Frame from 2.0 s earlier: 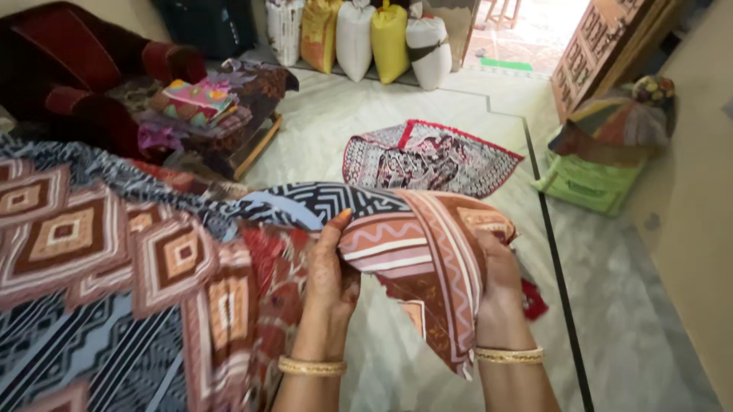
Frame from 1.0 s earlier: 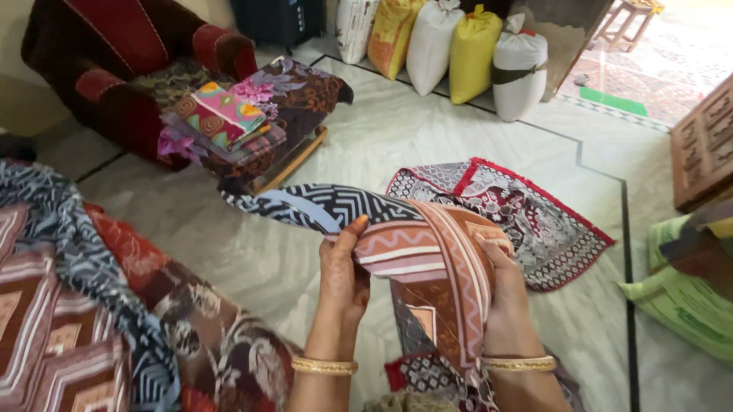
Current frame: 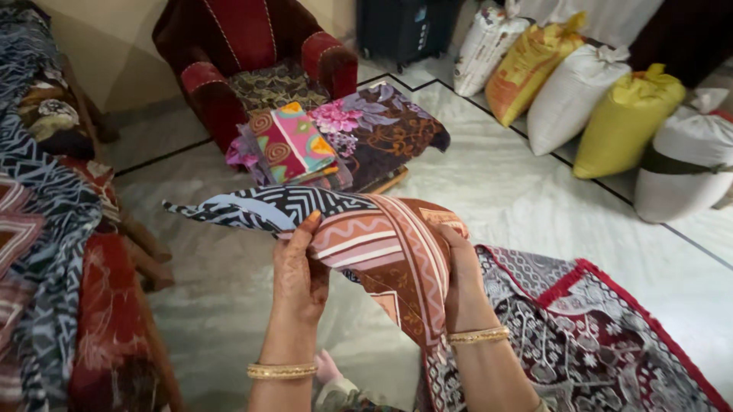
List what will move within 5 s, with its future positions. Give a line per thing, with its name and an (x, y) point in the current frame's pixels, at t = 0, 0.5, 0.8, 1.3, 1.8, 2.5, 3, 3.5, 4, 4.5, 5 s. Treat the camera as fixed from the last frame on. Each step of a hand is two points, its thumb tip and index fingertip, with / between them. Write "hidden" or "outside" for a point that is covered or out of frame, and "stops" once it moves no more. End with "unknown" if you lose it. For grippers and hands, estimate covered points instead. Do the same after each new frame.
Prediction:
patterned pillow: (366, 238) (298, 101) (282, 57) (303, 12) (310, 99) (225, 136) stops
blue bedsheet with pink diamond pattern: (34, 240) (34, 240) (34, 240) (34, 240) (34, 240) (34, 240) (34, 240) (34, 240) outside outside outside
left hand: (310, 224)/(309, 218) (278, 138)/(279, 135) (270, 107)/(273, 107) (287, 58)/(286, 69) (309, 119)/(287, 121) (253, 128)/(239, 111) (180, 179)/(154, 163) (122, 296)/(83, 312) (70, 323)/(30, 341) (73, 342)/(35, 368) (62, 369)/(34, 394)
right hand: (437, 226)/(415, 222) (383, 134)/(373, 131) (366, 93)/(363, 88) (357, 55)/(362, 51) (341, 141)/(338, 140) (261, 124)/(254, 113) (186, 176)/(165, 164) (137, 269)/(111, 267) (64, 288)/(40, 293) (63, 299)/(48, 298) (48, 317)/(33, 311)

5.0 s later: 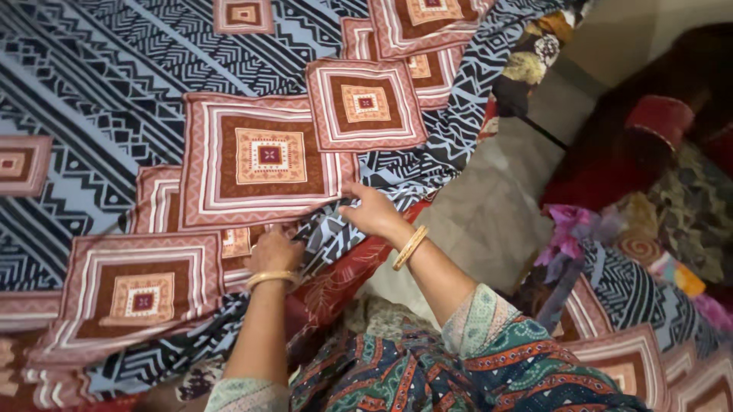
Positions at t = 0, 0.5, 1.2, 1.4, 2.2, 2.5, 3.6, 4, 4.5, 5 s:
blue bedsheet with pink diamond pattern: (206, 114) (215, 100) (191, 53) (185, 63) (117, 138) (76, 124) (123, 145) (149, 186) (148, 199) (146, 155)
left hand: (302, 245)/(281, 231) (320, 230)/(314, 220) (157, 213)/(114, 203) (159, 274)/(142, 235) (136, 407)/(136, 390) outside outside outside outside outside
right hand: (339, 210)/(341, 190) (337, 227)/(318, 192) (408, 115)/(392, 88) (441, 156)/(433, 141) (265, 366)/(238, 360) (269, 366)/(247, 340) outside outside outside outside

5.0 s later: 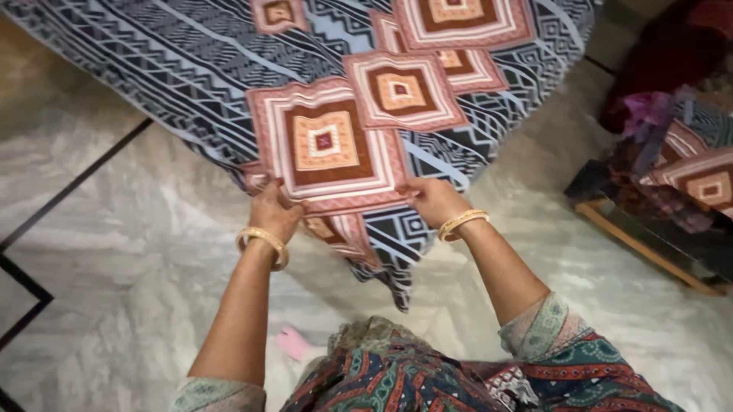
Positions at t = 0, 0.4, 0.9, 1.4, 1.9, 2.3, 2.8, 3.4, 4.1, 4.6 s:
blue bedsheet with pink diamond pattern: (309, 57) (296, 32) (296, 32) (274, 34) (288, 43) (292, 53) (299, 59) (294, 35) (294, 35) (288, 43)
left hand: (309, 202)/(284, 177) (241, 172)/(220, 149) (194, 129)/(174, 106) (187, 93)/(173, 74) (183, 84)/(184, 61) (175, 82)/(175, 79) (134, 26)/(134, 25) (84, 8)/outside outside outside
right hand: (412, 201)/(400, 189) (289, 184)/(283, 158) (225, 125)/(232, 101) (229, 88)/(258, 92) (240, 82)/(246, 87) (218, 53)/(225, 60) (170, 66)/(173, 65) (134, 28)/(143, 20) outside outside

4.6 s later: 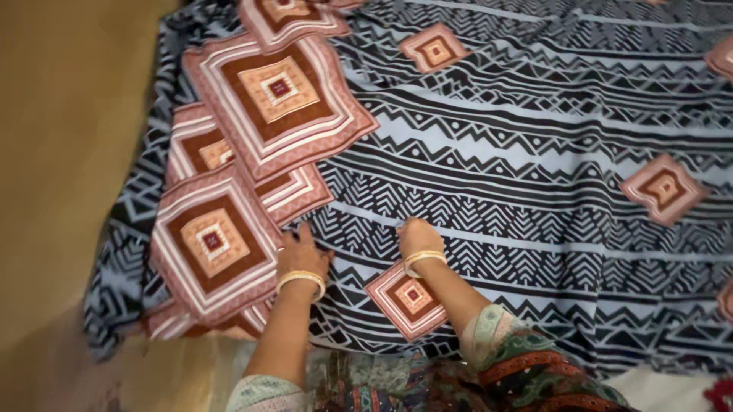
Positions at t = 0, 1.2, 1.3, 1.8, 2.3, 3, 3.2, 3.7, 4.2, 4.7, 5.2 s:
blue bedsheet with pink diamond pattern: (458, 149) (440, 172) (429, 174) (414, 183) (422, 174) (424, 174) (423, 170) (436, 175) (436, 178) (427, 184) (433, 185)
left hand: (331, 254)/(302, 223) (257, 194)/(251, 173) (268, 214)/(253, 188) (236, 290)/(230, 276) (180, 288)/(164, 278) (128, 266)/(110, 259) (108, 242)/(85, 243) (110, 282)/(116, 276) (101, 293)/(100, 284) (85, 279)/(87, 271) (139, 294)/(130, 260)
right hand: (400, 229)/(407, 231) (313, 268)/(320, 263) (319, 274)/(330, 267) (338, 299)/(339, 294) (300, 314)/(300, 315) (310, 321)/(321, 309) (292, 344)/(311, 306) (319, 303)/(323, 303) (338, 320)/(342, 319) (243, 333)/(256, 297) (302, 322)/(312, 293)

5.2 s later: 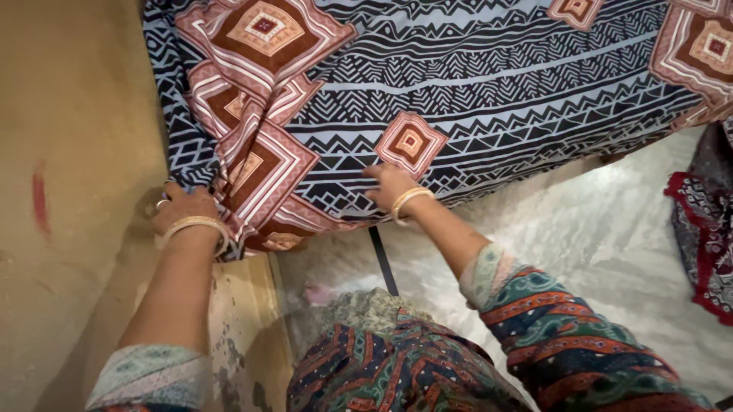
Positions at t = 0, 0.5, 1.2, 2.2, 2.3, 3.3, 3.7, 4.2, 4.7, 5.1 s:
blue bedsheet with pink diamond pattern: (412, 86) (419, 73) (419, 73) (373, 22) (369, 23) (393, 29) stops
left hand: (218, 221)/(196, 196) (242, 154)/(223, 121) (278, 88)/(259, 75) (203, 16)/(155, 6) (193, 12)/(154, 5) (272, 46)/(250, 16) (330, 100)/(322, 75) (409, 112)/(391, 73) (545, 118)/(526, 72) (626, 106)/(614, 61)
right hand: (367, 195)/(365, 171) (357, 147)/(356, 123) (323, 95)/(329, 70) outside outside (277, 44)/(275, 20) (349, 104)/(347, 86) (417, 121)/(431, 95) (547, 134)/(572, 106) (630, 134)/(658, 108)

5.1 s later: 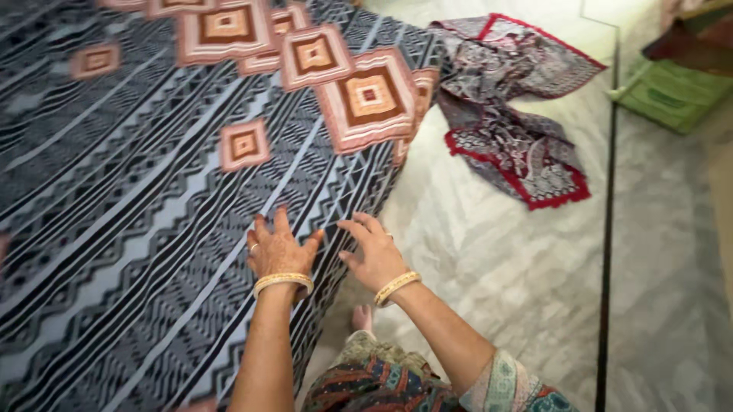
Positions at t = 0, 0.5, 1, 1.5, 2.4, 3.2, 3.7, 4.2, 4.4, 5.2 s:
blue bedsheet with pink diamond pattern: (160, 195) (160, 195) (160, 195) (160, 195) (160, 195) (160, 195) (306, 47) (282, 14) (275, 12) (263, 36)
left hand: (322, 236)/(280, 207) (369, 134)/(341, 110) (410, 90)/(384, 72) (426, 66)/(400, 53) (401, 52)/(383, 61) (406, 60)/(399, 64) (397, 63)/(394, 68) (411, 60)/(409, 66) (422, 62)/(421, 68) (322, 17)/(310, 24)
right hand: (345, 256)/(342, 224) (389, 142)/(391, 112) (427, 84)/(426, 60) (438, 56)/(433, 37) (410, 36)/(394, 26) (398, 22)/(382, 22) (374, 40)/(359, 42) (361, 43)/(360, 45) (367, 42)/(370, 43) (301, 26)/(290, 25)

